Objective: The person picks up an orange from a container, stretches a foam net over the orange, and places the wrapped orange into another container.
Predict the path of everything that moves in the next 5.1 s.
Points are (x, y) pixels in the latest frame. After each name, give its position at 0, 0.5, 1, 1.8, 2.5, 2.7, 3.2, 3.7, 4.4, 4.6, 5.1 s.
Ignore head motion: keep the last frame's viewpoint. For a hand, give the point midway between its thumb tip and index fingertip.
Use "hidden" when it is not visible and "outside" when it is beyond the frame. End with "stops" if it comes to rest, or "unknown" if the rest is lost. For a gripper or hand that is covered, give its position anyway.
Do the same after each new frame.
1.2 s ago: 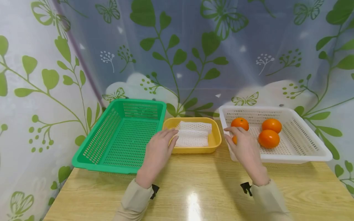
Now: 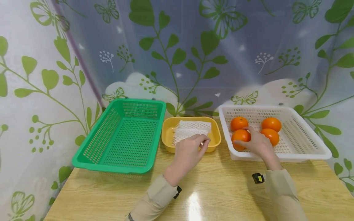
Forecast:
orange: (241, 139) (238, 130) (223, 134) (203, 148) (193, 163) (192, 167) (193, 171) stops
left hand: (208, 140) (219, 134) (219, 127) (202, 145) (193, 161) (193, 164) stops
right hand: (236, 133) (233, 127) (221, 134) (205, 143) (193, 159) (192, 162) (193, 165) (196, 143) (194, 133) (195, 134) (196, 127)

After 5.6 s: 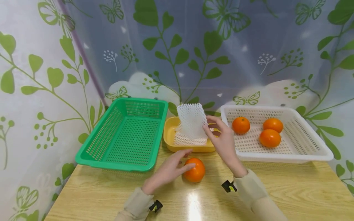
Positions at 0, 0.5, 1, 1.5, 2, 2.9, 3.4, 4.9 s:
orange: (194, 170) (194, 170) (194, 170) (194, 170) (194, 170) (194, 170) (195, 168) (195, 163)
white foam net sleeve: (192, 121) (201, 123) (199, 131) (199, 145) (201, 148) (195, 164) (194, 169) (197, 163)
left hand: (193, 155) (190, 138) (186, 131) (196, 137) (197, 139) (186, 150) (185, 155) (191, 150)
right hand: (203, 121) (206, 129) (200, 138) (200, 140) (203, 140) (203, 154) (203, 156) (201, 150)

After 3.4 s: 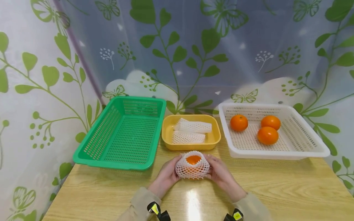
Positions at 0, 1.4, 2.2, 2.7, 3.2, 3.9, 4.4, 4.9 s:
orange: (193, 166) (193, 161) (197, 152) (202, 150) (200, 150) (197, 148) (163, 127) (136, 130)
white foam net sleeve: (192, 167) (195, 161) (197, 153) (202, 152) (200, 151) (197, 149) (163, 127) (137, 129)
left hand: (184, 153) (190, 148) (191, 144) (195, 138) (196, 140) (195, 141) (162, 123) (139, 125)
right hand: (202, 154) (200, 148) (199, 147) (203, 143) (203, 143) (204, 142) (218, 137) (257, 124)

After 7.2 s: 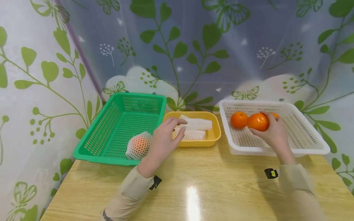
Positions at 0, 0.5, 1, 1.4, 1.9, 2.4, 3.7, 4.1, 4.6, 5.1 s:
orange: (258, 123) (227, 125) (209, 134) (203, 144) (196, 160) (194, 164) stops
white foam net sleeve: (197, 124) (197, 124) (197, 124) (197, 124) (197, 124) (197, 124) (194, 124) (196, 116) (201, 113) (200, 125)
left hand: (185, 125) (207, 129) (207, 130) (202, 139) (197, 154) (196, 158) (195, 159) (194, 158) (191, 141) (187, 131)
right hand: (252, 120) (224, 125) (210, 132) (206, 139) (198, 154) (196, 157) (200, 125) (204, 119) (206, 121) (199, 132)

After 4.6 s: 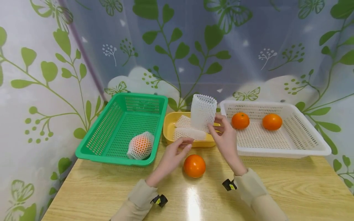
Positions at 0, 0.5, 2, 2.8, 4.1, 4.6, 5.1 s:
white foam net sleeve: (203, 113) (202, 125) (197, 144) (197, 153) (195, 165) (195, 166) (194, 160)
left hand: (192, 141) (188, 131) (195, 139) (192, 142) (186, 153) (186, 155) (186, 148)
right hand: (207, 121) (201, 133) (202, 139) (204, 144) (203, 156) (203, 156) (201, 149)

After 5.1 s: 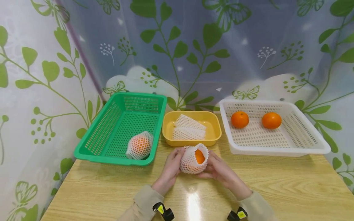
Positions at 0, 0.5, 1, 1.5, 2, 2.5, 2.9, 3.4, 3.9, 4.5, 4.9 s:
orange: (194, 160) (193, 160) (193, 158) (193, 157) (192, 157) (196, 153) (201, 152) (198, 153) (181, 141) (120, 128) (122, 141)
white foam net sleeve: (194, 160) (194, 159) (194, 160) (195, 159) (194, 160) (195, 155) (201, 154) (198, 156) (181, 142) (121, 130) (123, 141)
left hand: (185, 147) (186, 145) (187, 145) (189, 143) (188, 142) (188, 140) (191, 137) (196, 144) (179, 131) (124, 122) (125, 134)
right hand: (201, 149) (200, 151) (201, 146) (204, 147) (203, 148) (199, 145) (205, 143) (203, 145) (205, 143) (236, 131) (255, 123)

